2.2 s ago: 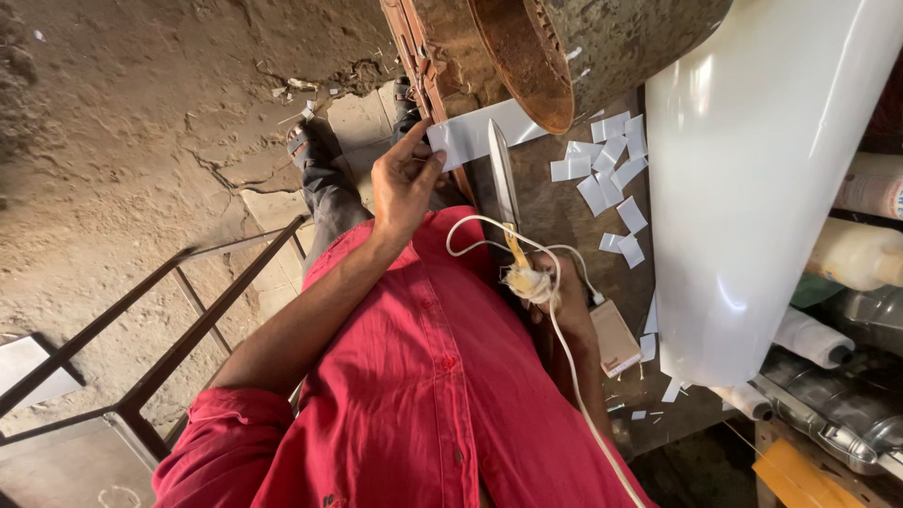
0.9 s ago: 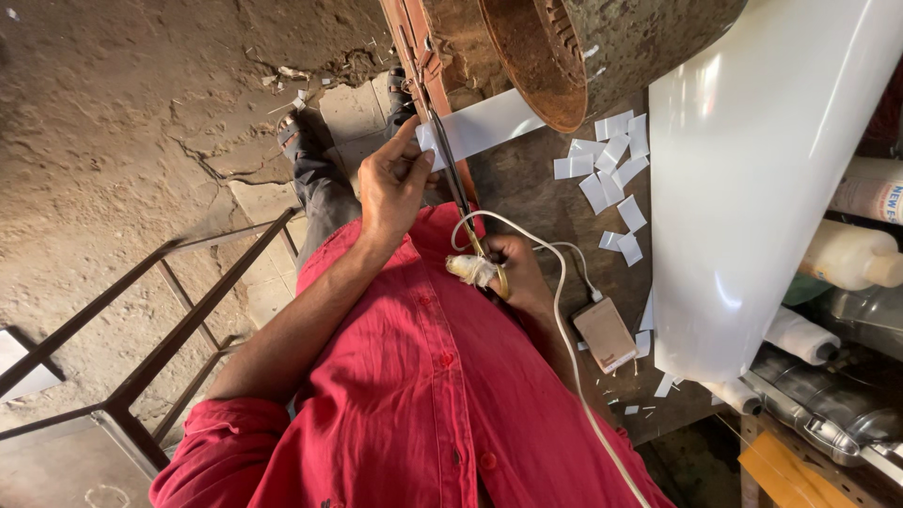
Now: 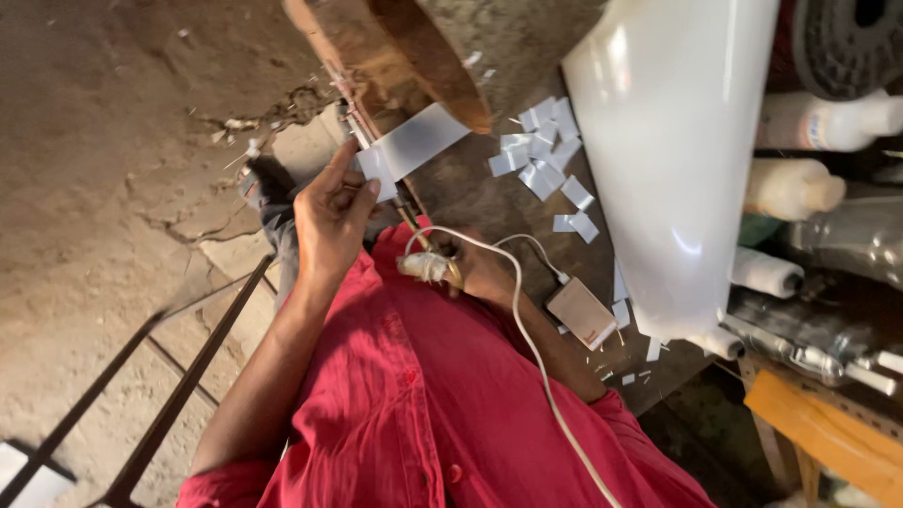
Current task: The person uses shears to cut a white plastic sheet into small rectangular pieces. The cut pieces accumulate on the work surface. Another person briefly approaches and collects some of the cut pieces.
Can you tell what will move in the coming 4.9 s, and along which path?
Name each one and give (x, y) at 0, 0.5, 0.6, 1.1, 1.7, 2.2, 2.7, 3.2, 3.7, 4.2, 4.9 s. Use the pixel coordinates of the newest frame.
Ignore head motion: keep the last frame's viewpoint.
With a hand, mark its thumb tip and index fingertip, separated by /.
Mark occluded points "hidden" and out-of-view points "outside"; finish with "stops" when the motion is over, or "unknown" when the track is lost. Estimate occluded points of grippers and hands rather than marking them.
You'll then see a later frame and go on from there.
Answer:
metal shears with cloth-wrapped handle: (409, 219) (422, 221) (439, 217) (438, 227) (439, 240) (420, 220) (418, 219) (413, 223) (405, 206) (391, 203) (462, 212)
white plastic strip: (419, 141) (388, 133) (392, 134) (403, 136) (404, 135) (414, 133) (410, 135) (411, 136) (413, 137) (411, 135) (432, 131)
small white plastic template piece: (375, 172) (334, 154) (323, 166) (364, 157) (362, 156) (364, 160) (361, 160) (363, 162) (363, 163) (492, 181) (396, 154)
left hand: (376, 178)/(356, 133) (333, 162)/(329, 138) (326, 171)/(326, 156) (365, 167)/(345, 135) (360, 169)/(338, 136) (364, 169)/(346, 137) (362, 170)/(342, 138) (363, 171)/(345, 140) (364, 173)/(346, 140) (479, 201)/(485, 153) (388, 163)/(366, 139)
right hand: (420, 267)/(430, 259) (451, 278)/(440, 264) (460, 275)/(450, 259) (464, 280)/(463, 247) (469, 294)/(470, 293) (441, 266)/(441, 257) (444, 269)/(440, 264) (420, 277)/(425, 273) (416, 255)/(418, 245) (427, 253)/(435, 232) (496, 276)/(495, 234)

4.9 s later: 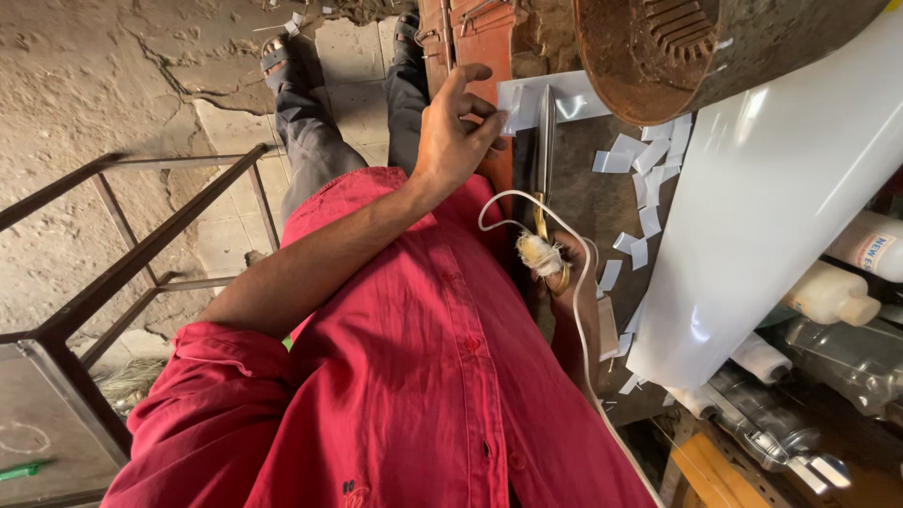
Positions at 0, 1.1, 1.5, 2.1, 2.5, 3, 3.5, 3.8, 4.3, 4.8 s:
metal shears with cloth-wrapped handle: (540, 198) (509, 218) (498, 189) (502, 185) (499, 181) (496, 153) (488, 203) (530, 193) (525, 202) (503, 205)
white plastic strip: (556, 100) (540, 86) (546, 91) (546, 88) (548, 87) (550, 92) (570, 62) (530, 89) stops
small white plastic template piece: (511, 107) (489, 90) (487, 93) (483, 93) (484, 89) (485, 92) (568, 103) (482, 102) (486, 94) (485, 89)
left hand: (499, 114)/(487, 77) (481, 99)/(475, 59) (480, 100)/(474, 61) (478, 102)/(470, 63) (480, 99)/(475, 58) (479, 98)/(476, 56) (550, 103)/(571, 70) (480, 103)/(479, 89) (484, 105)/(477, 63) (481, 98)/(473, 53)
right hand: (553, 278)/(558, 233) (537, 273)/(524, 260) (501, 252)/(510, 231) (485, 240)/(493, 240) (482, 239)/(492, 242) (484, 210)/(487, 204) (488, 251)/(494, 243) (523, 255)/(519, 239) (522, 270)/(522, 255) (511, 273)/(510, 260)

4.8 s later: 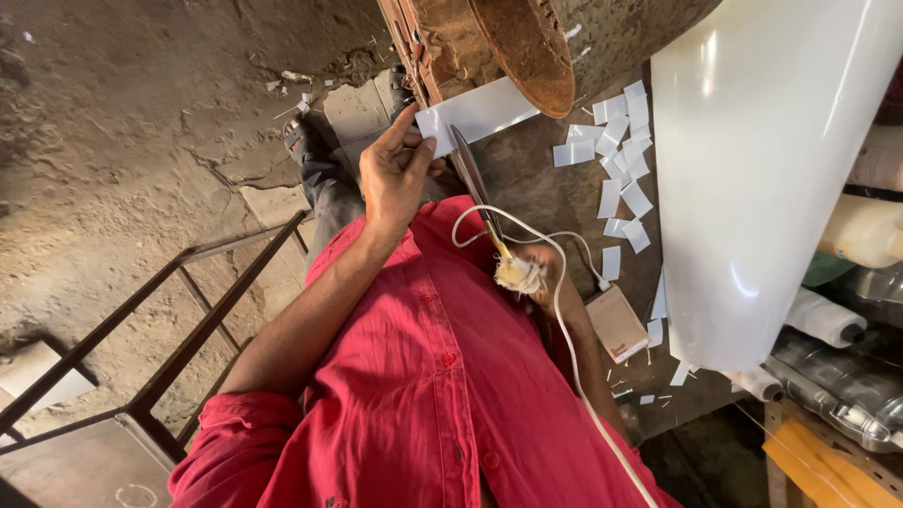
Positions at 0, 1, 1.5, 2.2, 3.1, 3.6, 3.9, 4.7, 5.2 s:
metal shears with cloth-wrapped handle: (490, 223) (469, 197) (468, 193) (500, 207) (496, 215) (493, 233) (469, 214) (469, 212) (470, 206)
white plastic strip: (477, 114) (479, 116) (494, 133) (487, 111) (476, 120) (473, 119) (477, 124) stops
small white plastic template piece: (433, 131) (432, 135) (444, 149) (415, 131) (436, 134) (434, 132) (433, 138) (434, 141) (439, 143)
left hand: (431, 141)/(414, 104) (434, 146)/(420, 107) (441, 158)/(430, 119) (410, 131)/(417, 120) (433, 145)/(417, 111) (432, 142)/(417, 107) (434, 148)/(417, 113) (434, 150)/(419, 115) (439, 156)/(425, 119)
right hand: (511, 284)/(510, 272) (484, 252)/(490, 235) (477, 243)/(470, 223) (503, 256)/(500, 252) (509, 270)/(510, 257) (514, 291)/(511, 286) (491, 267)/(494, 250) (461, 262)/(484, 273) (469, 261)/(471, 248)

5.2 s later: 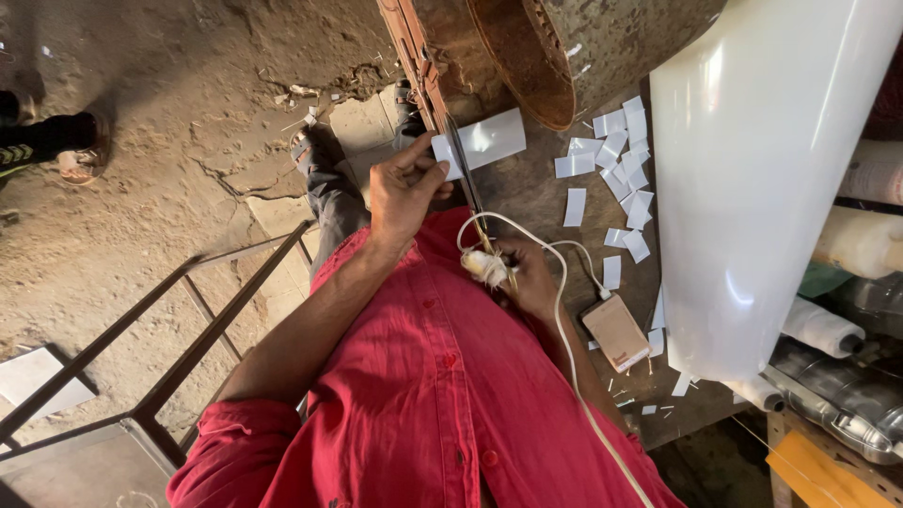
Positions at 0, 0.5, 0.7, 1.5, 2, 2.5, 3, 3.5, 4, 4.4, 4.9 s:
metal shears with cloth-wrapped handle: (476, 216) (471, 202) (447, 168) (681, 204) (647, 262) (529, 241) (499, 223) (493, 212) (489, 191) (481, 184) (504, 193)
white plastic strip: (481, 141) (494, 139) (494, 139) (667, 193) (650, 212) (495, 131) (493, 138) (494, 136) (500, 136) (492, 117) (503, 99)
small white plastic template piece: (446, 155) (455, 167) (545, 175) (650, 172) (636, 195) (473, 135) (466, 144) (462, 143) (465, 145) (454, 139) (479, 121)
left hand: (446, 167)/(433, 132) (452, 176)/(443, 135) (530, 191)/(547, 149) (637, 166)/(644, 153) (631, 205)/(641, 171) (470, 147)/(461, 111) (462, 155)/(452, 119) (463, 155)/(453, 118) (464, 157)/(453, 119) (452, 150)/(436, 110) (480, 129)/(493, 108)
right hand: (473, 270)/(476, 257) (476, 252)/(471, 238) (471, 248)/(476, 234) (596, 215)/(603, 206) (607, 268)/(610, 260) (556, 293)/(556, 276) (514, 273)/(512, 265) (493, 263)/(497, 256) (501, 244)/(509, 231) (489, 239)/(501, 239) (513, 252)/(513, 246)

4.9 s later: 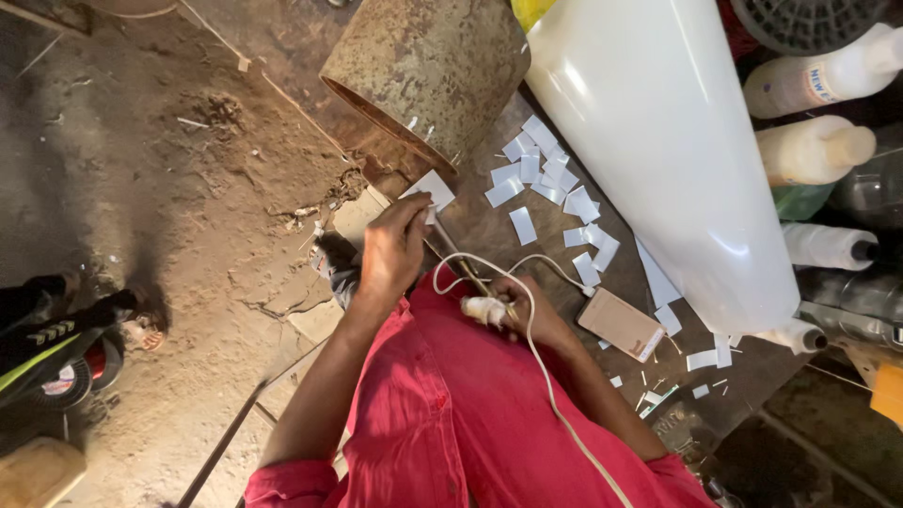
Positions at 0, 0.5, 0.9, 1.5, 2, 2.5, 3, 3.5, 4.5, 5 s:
metal shears with cloth-wrapped handle: (464, 265) (469, 274) (470, 280) (471, 288) (455, 275) (456, 271) (446, 243) (409, 204) (481, 272) (473, 267)
white plastic strip: (432, 192) (429, 210) (432, 216) (431, 206) (434, 210) (435, 210) (438, 212) (434, 194) (416, 205) (427, 209)
small white plastic template piece: (425, 212) (409, 228) (421, 223) (416, 215) (416, 218) (418, 218) (422, 222) (465, 202) (432, 217) (418, 224)
left hand: (427, 218)/(434, 199) (409, 233)/(403, 220) (420, 231)/(408, 208) (415, 225)/(400, 199) (418, 228)/(403, 200) (421, 228)/(405, 200) (422, 232)/(408, 204) (455, 219)/(446, 179) (395, 264)/(413, 245) (419, 227)/(420, 209)
right hand: (482, 316)/(482, 311) (493, 325)/(490, 314) (496, 336)/(493, 319) (501, 342)/(502, 328) (472, 322)/(474, 310) (460, 314)/(476, 317) (462, 287)/(461, 282) (453, 285)/(446, 277) (501, 314)/(492, 303) (484, 310)/(491, 320)

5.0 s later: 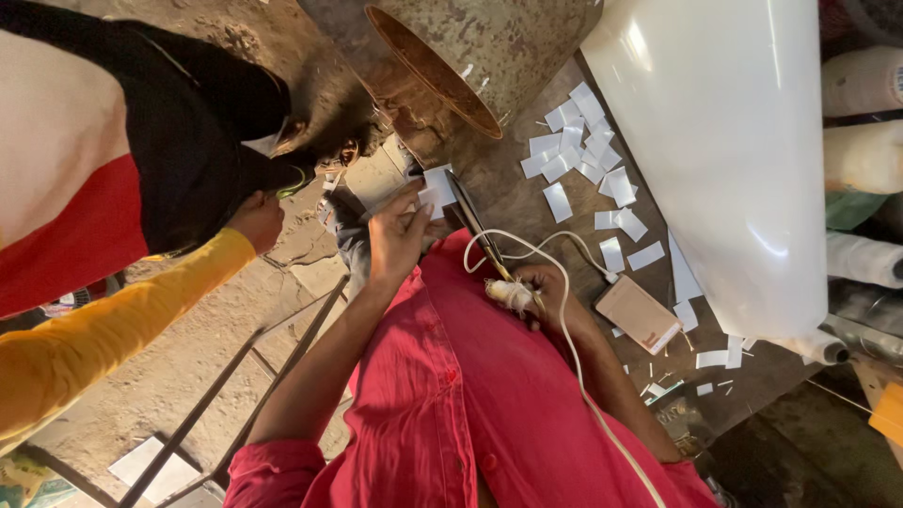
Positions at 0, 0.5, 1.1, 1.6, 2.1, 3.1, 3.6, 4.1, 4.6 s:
metal shears with cloth-wrapped handle: (487, 247) (488, 247) (481, 259) (474, 253) (465, 244) (596, 313) (637, 151) (628, 159) (629, 180)
small white plastic template piece: (429, 202) hidden hidden (429, 190) (431, 190) (485, 158) (510, 157) (510, 157) hidden
left hand: (431, 205)/(431, 186) (415, 204)/(415, 195) (418, 197)/(416, 195) (434, 201)/(417, 170) (434, 201)/(415, 169) (475, 178)/(465, 135) (504, 223)/(507, 179) (515, 268)/(534, 224) (428, 290)/(446, 257)
right hand: (499, 292)/(505, 301) (511, 295)/(508, 295) (501, 301)/(501, 303) (490, 296)/(491, 291) (472, 296)/(488, 300) (581, 354)/(582, 356) (626, 184)/(637, 182) (639, 168)/(627, 145) (635, 179)/(653, 156)

